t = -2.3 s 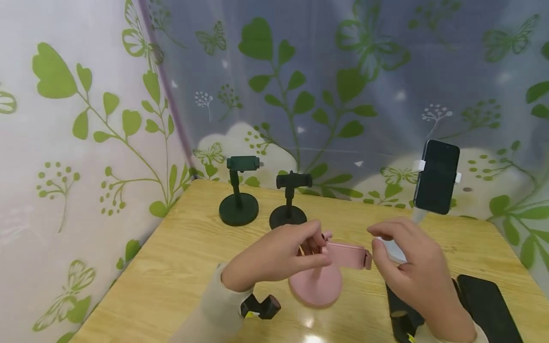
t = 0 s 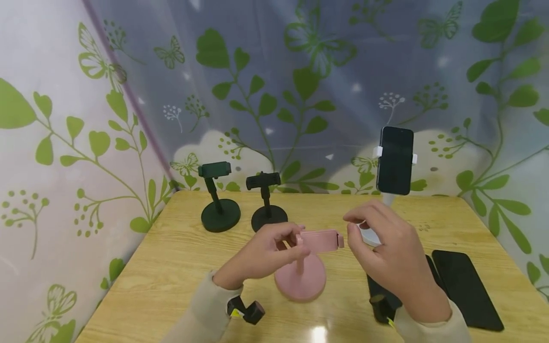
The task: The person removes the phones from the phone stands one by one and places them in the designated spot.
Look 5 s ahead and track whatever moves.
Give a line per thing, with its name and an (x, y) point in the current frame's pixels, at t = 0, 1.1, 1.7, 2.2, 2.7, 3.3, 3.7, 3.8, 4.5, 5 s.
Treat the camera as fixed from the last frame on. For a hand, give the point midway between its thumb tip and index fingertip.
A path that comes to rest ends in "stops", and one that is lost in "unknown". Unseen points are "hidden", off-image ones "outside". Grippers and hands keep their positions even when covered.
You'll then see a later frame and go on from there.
pink phone stand: (304, 259) (319, 209) (319, 205) (314, 204) stops
left hand: (304, 243) (321, 188) (318, 185) (300, 199) (277, 201) (278, 204) (280, 207) (281, 207) (283, 212) (284, 214)
right hand: (344, 221) (355, 217) (352, 216) (347, 216) (347, 213) (347, 206) (355, 202) (368, 196) (422, 148) (410, 160)

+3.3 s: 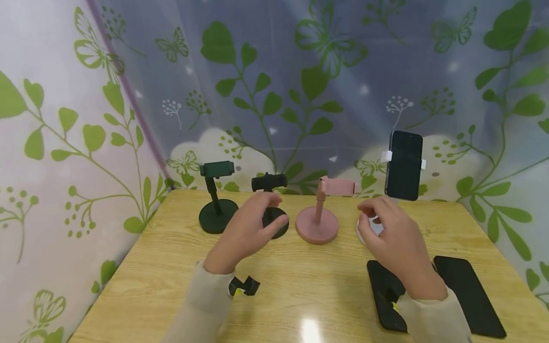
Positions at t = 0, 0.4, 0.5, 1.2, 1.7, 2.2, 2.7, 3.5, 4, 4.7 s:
white phone stand: (384, 210) (384, 210) (384, 210) (384, 210) (384, 210) (384, 210) (394, 207) (424, 236) (339, 275) (295, 287)
black phone with pale edges: (404, 166) (404, 166) (404, 166) (404, 166) (404, 166) (403, 166) (408, 163) (438, 168) (350, 228) (290, 238)
left hand: (284, 207) (286, 209) (286, 210) (289, 215) (289, 218) (288, 213) (283, 209) (287, 225) (290, 235) (273, 227)
right hand: (356, 210) (364, 206) (378, 201) (430, 153) (417, 165) (409, 162) (415, 161) (444, 171) (368, 220) (308, 225)

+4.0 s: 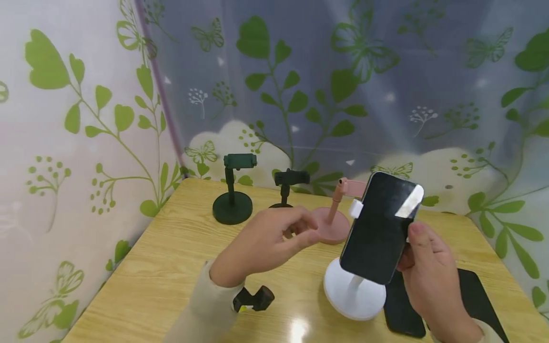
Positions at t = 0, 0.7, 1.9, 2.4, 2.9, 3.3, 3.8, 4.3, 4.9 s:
white phone stand: (360, 274) (316, 279) (321, 291) (323, 292) (322, 290) (323, 290) (324, 291) (325, 289) (326, 284)
black phone with pale edges: (382, 228) (322, 231) (331, 239) (331, 239) (331, 240) (333, 242) (334, 240) (334, 236) (337, 226)
left hand: (317, 231) (302, 221) (314, 220) (312, 224) (307, 232) (311, 243) stops
right hand: (396, 222) (336, 222) (339, 228) (339, 234) (345, 240) (335, 248) (334, 251) (335, 251) (341, 257)

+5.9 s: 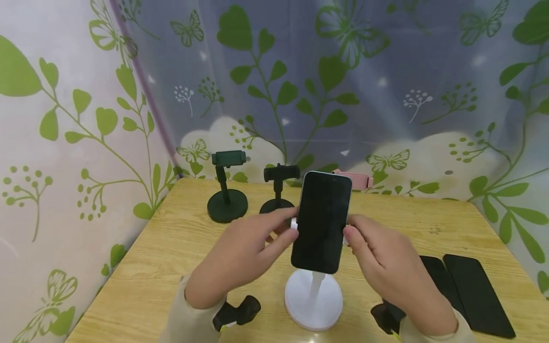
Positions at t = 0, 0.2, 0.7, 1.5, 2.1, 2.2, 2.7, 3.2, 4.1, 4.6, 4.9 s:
black phone with pale edges: (322, 222) (321, 222) (327, 224) (331, 223) (330, 226) (329, 225) (330, 225) stops
left hand: (300, 222) (299, 225) (300, 235) (306, 234) (309, 231) (309, 232) (307, 236) (306, 235) (312, 231) (305, 231) (307, 232)
right hand: (341, 234) (340, 238) (340, 231) (351, 200) (310, 182) (309, 185) (308, 192) (310, 192) (311, 191) (309, 191) (314, 188)

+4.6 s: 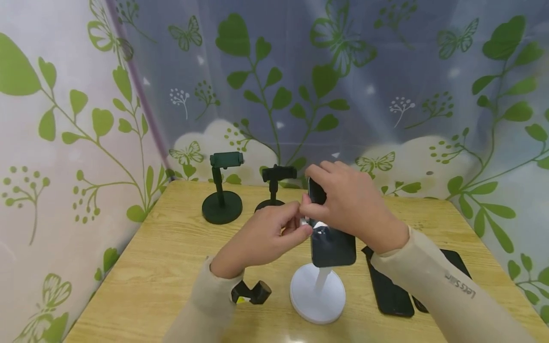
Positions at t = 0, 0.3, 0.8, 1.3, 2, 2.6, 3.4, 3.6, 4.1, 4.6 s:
black phone with pale edges: (331, 222) (331, 221) (333, 223) (335, 229) (347, 235) (349, 255) (396, 287) (405, 284) (473, 265) (516, 295)
left hand: (305, 227) (307, 228) (309, 228) (308, 229) (312, 227) (310, 228) (325, 221) stops
right hand: (308, 189) (312, 187) (316, 185) (317, 186) (321, 186) (329, 210) (372, 236) (385, 238) (458, 233) (472, 259)

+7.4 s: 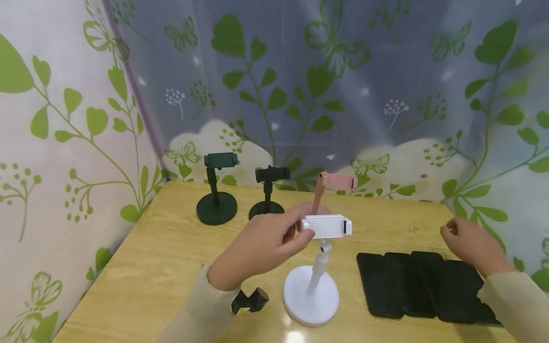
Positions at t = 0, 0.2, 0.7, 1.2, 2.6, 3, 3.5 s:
white phone stand: (319, 267) (318, 267) (319, 265) (320, 263) (321, 253) (350, 248) (415, 220)
left hand: (314, 223) (313, 222) (305, 230) (304, 229) (308, 214) (302, 235) (286, 265)
right hand: (433, 226) (397, 205) (366, 204) (333, 216) (337, 218) (375, 204) (431, 172)

